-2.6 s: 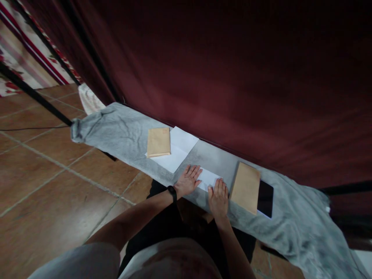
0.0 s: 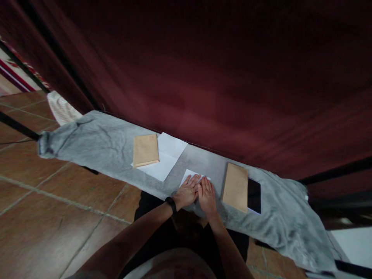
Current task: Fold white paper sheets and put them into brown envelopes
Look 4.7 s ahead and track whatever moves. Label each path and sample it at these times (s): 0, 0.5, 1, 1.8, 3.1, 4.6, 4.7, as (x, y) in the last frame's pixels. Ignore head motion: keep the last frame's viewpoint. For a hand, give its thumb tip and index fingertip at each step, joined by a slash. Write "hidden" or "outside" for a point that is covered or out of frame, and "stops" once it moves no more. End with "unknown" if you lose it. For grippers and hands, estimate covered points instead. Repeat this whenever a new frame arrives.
left hand: (199, 192)/(203, 182) (197, 194)/(199, 182) (193, 194)/(192, 178) (189, 193)/(188, 177) (197, 179)/(202, 174) (201, 192)/(203, 181) (201, 192)/(204, 180)
right hand: (201, 189)/(202, 180) (201, 190)/(205, 180) (200, 191)/(205, 181) (202, 197)/(209, 185) (199, 207)/(205, 194) (199, 201)/(203, 189) (199, 201)/(203, 189)

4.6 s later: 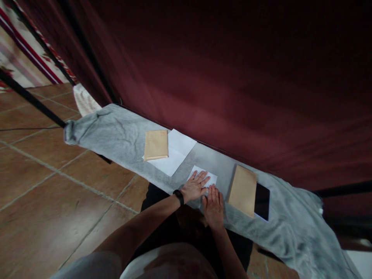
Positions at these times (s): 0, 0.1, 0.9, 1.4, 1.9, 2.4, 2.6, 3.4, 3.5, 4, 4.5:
folded white paper sheet: (203, 179) (203, 179) (205, 179) (205, 179) (203, 178) (201, 179) (200, 179) (210, 181) stops
brown envelope: (156, 144) (156, 144) (156, 144) (156, 144) (156, 144) (156, 144) (156, 142) (187, 183) (189, 186) (200, 191) (200, 194)
left hand: (207, 190)/(210, 179) (207, 190)/(211, 179) (204, 184)/(205, 172) (199, 180)/(200, 169) (195, 174)/(196, 165) (155, 159)/(158, 157) (153, 158)/(158, 157) (193, 208)/(202, 181) (191, 208)/(203, 181) (197, 203)/(210, 183) (195, 205)/(209, 188)
right hand: (205, 199)/(209, 188) (205, 199)/(209, 187) (205, 198)/(210, 186) (204, 187)/(208, 177) (207, 186)/(213, 177) unknown

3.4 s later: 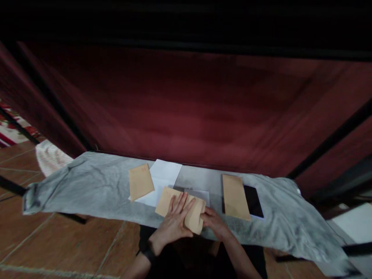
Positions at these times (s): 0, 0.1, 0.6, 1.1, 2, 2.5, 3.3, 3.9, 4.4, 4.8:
folded white paper sheet: (199, 196) (199, 196) (199, 196) (199, 196) (199, 196) (196, 200) (196, 198) (197, 202) (200, 209) (200, 207)
brown envelope: (181, 209) (183, 211) (196, 213) (197, 216) (198, 227) (170, 226) (161, 227) (167, 223) (176, 220) (181, 221)
left hand: (193, 235)/(194, 201) (192, 236)/(195, 200) (196, 228)/(202, 200) (195, 231)/(204, 206) (195, 242)/(205, 216) (164, 239)/(168, 213) (159, 241)/(155, 215) (168, 237)/(163, 211) (175, 235)/(173, 208) (182, 235)/(182, 207)
right hand: (198, 214)/(193, 211) (200, 215)/(195, 213) (214, 211)/(212, 212) (221, 217)/(219, 210) (213, 224)/(207, 220) (201, 196)/(196, 191) (200, 186)/(202, 187) (210, 199)/(208, 199) (204, 208)/(204, 215) (200, 215)/(197, 219)

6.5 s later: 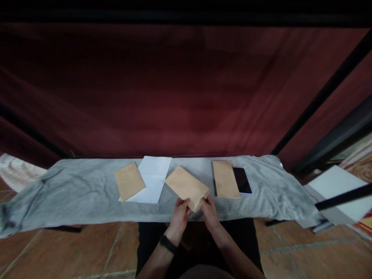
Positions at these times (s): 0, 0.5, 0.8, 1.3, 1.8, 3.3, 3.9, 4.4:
left hand: (189, 198)/(187, 196) (179, 194)/(178, 182) (192, 188)/(192, 178) (194, 175)/(193, 167) (195, 186)/(196, 177) (192, 190)/(192, 181) (194, 178)/(195, 171) (192, 199)/(193, 188)
right hand: (199, 197)/(197, 195) (202, 201)/(198, 195) (199, 205)/(193, 197) (199, 206)/(192, 197) (198, 206)/(193, 199) (190, 212)/(187, 202) stops

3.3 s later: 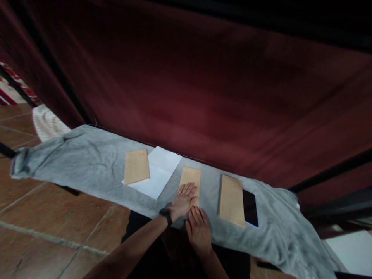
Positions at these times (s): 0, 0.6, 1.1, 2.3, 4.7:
left hand: (196, 198)/(197, 188) (200, 186)/(203, 178) (193, 207)/(197, 197) (180, 206)/(183, 193) unknown
right hand: (188, 222)/(187, 210) (189, 220)/(188, 208) (188, 221)/(187, 211) (185, 196)/(186, 186) (198, 210)/(190, 212)

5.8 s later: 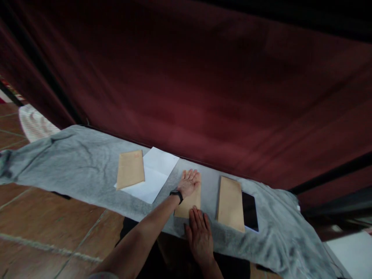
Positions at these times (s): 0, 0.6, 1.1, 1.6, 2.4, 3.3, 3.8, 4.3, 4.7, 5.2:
brown envelope: (189, 195) (189, 194) (189, 194) (189, 196) (188, 199) (190, 196) (191, 194) (214, 199) (234, 203) (232, 205)
left hand: (198, 183)/(199, 175) (199, 196)/(202, 187) (198, 206)/(202, 195) (193, 222)/(200, 209) (190, 243)/(197, 222) (182, 238)/(190, 221) (180, 220)/(183, 212) (179, 224)/(184, 210) (174, 221)/(179, 209) (159, 195)/(156, 187)
right hand: (189, 226)/(190, 211) (189, 226)/(190, 211) (195, 226)/(195, 212) (194, 225)/(197, 209) (191, 231)/(193, 213) (193, 234)/(197, 217) (199, 215)/(200, 207) unknown

